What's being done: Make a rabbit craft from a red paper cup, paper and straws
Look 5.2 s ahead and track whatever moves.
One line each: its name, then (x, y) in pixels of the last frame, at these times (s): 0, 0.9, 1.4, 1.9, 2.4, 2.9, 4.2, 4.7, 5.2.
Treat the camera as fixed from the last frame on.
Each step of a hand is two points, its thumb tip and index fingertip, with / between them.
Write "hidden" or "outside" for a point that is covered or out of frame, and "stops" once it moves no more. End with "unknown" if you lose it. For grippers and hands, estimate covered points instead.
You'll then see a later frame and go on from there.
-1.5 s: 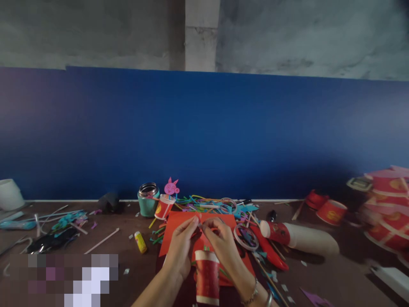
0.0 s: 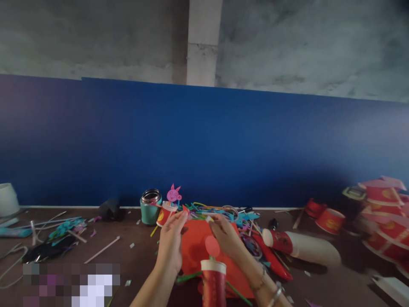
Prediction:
red paper cup with rabbit head and green straws: (213, 285) (213, 285) (213, 285) (213, 285) (213, 285) (213, 285) (215, 282) (218, 282) (198, 270)
yellow glue stick: hidden (225, 234) hidden hidden hidden hidden (236, 244) stops
small red paper rabbit ear: (185, 210) (206, 222) (211, 223) (214, 222) (214, 222) (215, 226) (222, 230) (222, 230) (204, 220)
left hand: (189, 212)/(187, 212) (209, 220)/(209, 224) (211, 224)/(212, 225) (215, 223)/(215, 228) (216, 223)/(215, 228) (211, 227)/(215, 225) (207, 244)/(205, 225) (209, 242)/(205, 225) (191, 232)/(190, 217)

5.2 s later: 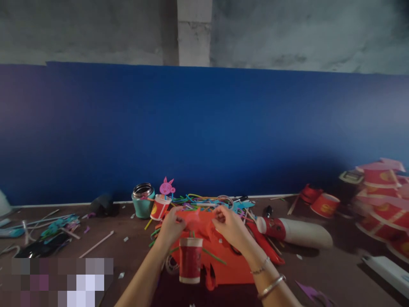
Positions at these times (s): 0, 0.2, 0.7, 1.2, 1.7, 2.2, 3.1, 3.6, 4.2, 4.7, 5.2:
red paper cup with rabbit head and green straws: (190, 260) (183, 264) (176, 264) (174, 264) (171, 265) (180, 267) (183, 289) stops
small red paper rabbit ear: (198, 211) (193, 219) (187, 220) (187, 219) hidden hidden hidden hidden hidden hidden hidden
small red paper rabbit ear: hidden hidden hidden hidden hidden hidden (211, 228) (204, 222) (212, 219) (210, 218) (208, 221)
left hand: (184, 224)/(183, 209) (177, 230)/(181, 212) (170, 230)/(175, 214) (170, 231)/(176, 215) (170, 231)/(176, 216) (171, 233)/(177, 218) (206, 232)/(210, 240) (203, 226)/(210, 220) (208, 230)/(217, 218) (207, 230)/(212, 214) (207, 226)/(210, 226)
right hand: (216, 220)/(212, 216) (223, 262)/(217, 265) (211, 279)/(208, 271) (207, 281)/(202, 272) (211, 277)/(206, 268) (219, 260)/(210, 254) (218, 230)/(212, 224) (234, 231)/(231, 231) (216, 222)/(214, 226) (214, 225)/(210, 226) (214, 226)/(208, 230)

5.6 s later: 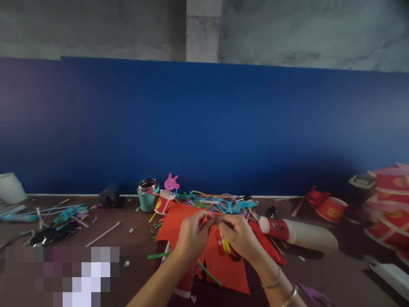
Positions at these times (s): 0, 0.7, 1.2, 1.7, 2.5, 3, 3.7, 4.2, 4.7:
small red paper rabbit ear: (211, 218) (193, 212) (200, 214) (200, 205) (211, 209) (214, 216) (213, 215) (212, 218) (215, 218)
left hand: (211, 220)/(213, 223) (207, 211)/(205, 216) (198, 209)/(211, 215) (200, 213)/(204, 204) (212, 221)/(215, 207) (215, 216)/(214, 222) (209, 216)/(213, 221) (210, 218)/(213, 223) (210, 221)/(213, 225)
right hand: (217, 221)/(222, 235) (222, 214)/(227, 227) (215, 212)/(213, 217) (218, 213)/(219, 220) (214, 215)/(212, 221) (216, 211)/(216, 219) (216, 216)/(212, 221) (215, 218)/(211, 222) (217, 219)/(214, 224)

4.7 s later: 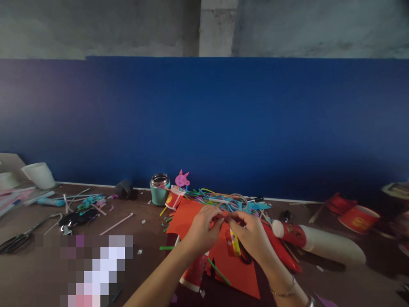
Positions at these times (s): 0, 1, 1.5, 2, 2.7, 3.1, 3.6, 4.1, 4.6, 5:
red paper cup with rabbit head and green straws: (195, 273) (195, 273) (198, 265) (197, 266) (203, 273) (203, 273) (204, 273) (205, 273) (214, 260) (214, 262)
yellow glue stick: (235, 244) (235, 244) (235, 244) (235, 244) (235, 244) (235, 244) (235, 244) (235, 244) (231, 230) (228, 221)
small red paper rabbit ear: hidden hidden hidden (203, 215) hidden hidden hidden hidden (221, 207) (221, 206)
small red paper rabbit ear: (226, 217) (222, 221) (226, 223) (228, 220) (225, 221) (224, 221) (221, 220) (215, 213) (210, 206) (211, 205)
left hand: (221, 219)/(224, 224) (220, 228)/(222, 229) (203, 226)/(203, 221) (192, 224)/(193, 213) (211, 235)/(218, 217) (213, 234)/(217, 217) (213, 233)/(217, 217) (218, 232)/(223, 234) (213, 215)/(211, 220) (211, 217)/(211, 223)
right hand: (228, 218)/(225, 224) (227, 226)/(218, 221) (232, 226)/(227, 226) (233, 224)/(228, 223) (228, 220)/(226, 221) (226, 223)/(223, 224) (223, 227)/(221, 222) (225, 219)/(222, 209) unknown

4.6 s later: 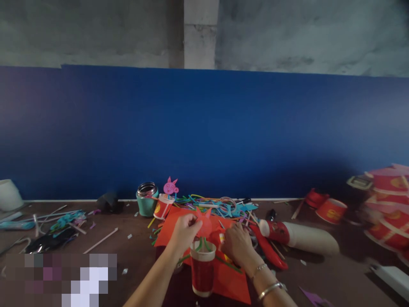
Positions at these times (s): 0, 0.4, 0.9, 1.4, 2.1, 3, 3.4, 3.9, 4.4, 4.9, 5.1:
red paper cup with rabbit head and green straws: (203, 269) (204, 270) (204, 270) (205, 262) (215, 276) (208, 226) (210, 229) (212, 234) (209, 238) (213, 236) (214, 231)
yellow glue stick: (220, 237) (215, 226) (217, 224) (220, 226) hidden hidden (229, 242) stops
small red paper rabbit ear: (209, 212) (210, 211) (210, 211) (208, 209) (216, 213) (191, 186) (192, 187) (194, 190) (198, 192) (198, 192) (203, 187)
small red paper rabbit ear: (199, 212) (200, 211) (200, 211) (196, 210) (202, 214) (182, 193) (182, 194) (185, 197) (188, 198) (188, 197) (193, 191)
left hand: (202, 222)/(200, 227) (200, 223)/(201, 229) (202, 223)/(202, 229) (203, 216)/(202, 224) (210, 220)/(207, 228) (212, 227)/(208, 210) (213, 230)/(213, 209) (214, 226)/(212, 214) (215, 218)/(213, 222) (213, 238)/(207, 220) (201, 242)/(201, 217)

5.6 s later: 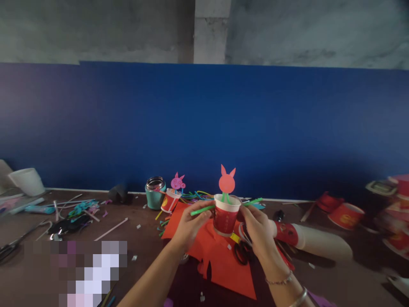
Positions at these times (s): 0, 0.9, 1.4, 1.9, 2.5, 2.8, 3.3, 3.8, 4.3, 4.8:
red paper cup with rabbit head and green straws: (226, 216) (219, 227) (224, 244) (224, 248) (219, 243) (219, 245) (192, 219) (201, 228) (203, 233) (201, 248)
small red paper rabbit ear: (233, 172) (212, 185) (232, 195) (222, 200) (219, 196) (220, 197) (192, 181) (201, 189) (200, 198) (200, 212)
small red paper rabbit ear: (223, 170) (200, 188) (219, 192) (208, 200) (206, 197) (208, 198) (182, 182) (191, 190) (193, 196) (191, 209)
left hand: (209, 211)/(212, 203) (209, 206)/(212, 209) (221, 217)/(222, 222) (225, 224)/(227, 218) (221, 216)/(224, 217) (220, 213)/(224, 220) (193, 197)/(192, 195) (200, 204)/(199, 203) (202, 210)/(197, 207) (197, 219)/(194, 205)
right hand: (238, 204)/(238, 214) (229, 208)/(223, 205) (222, 212)/(218, 210) (217, 216)/(213, 215) (221, 214)/(217, 212) (221, 215)/(217, 212) (221, 229)/(217, 238) unknown

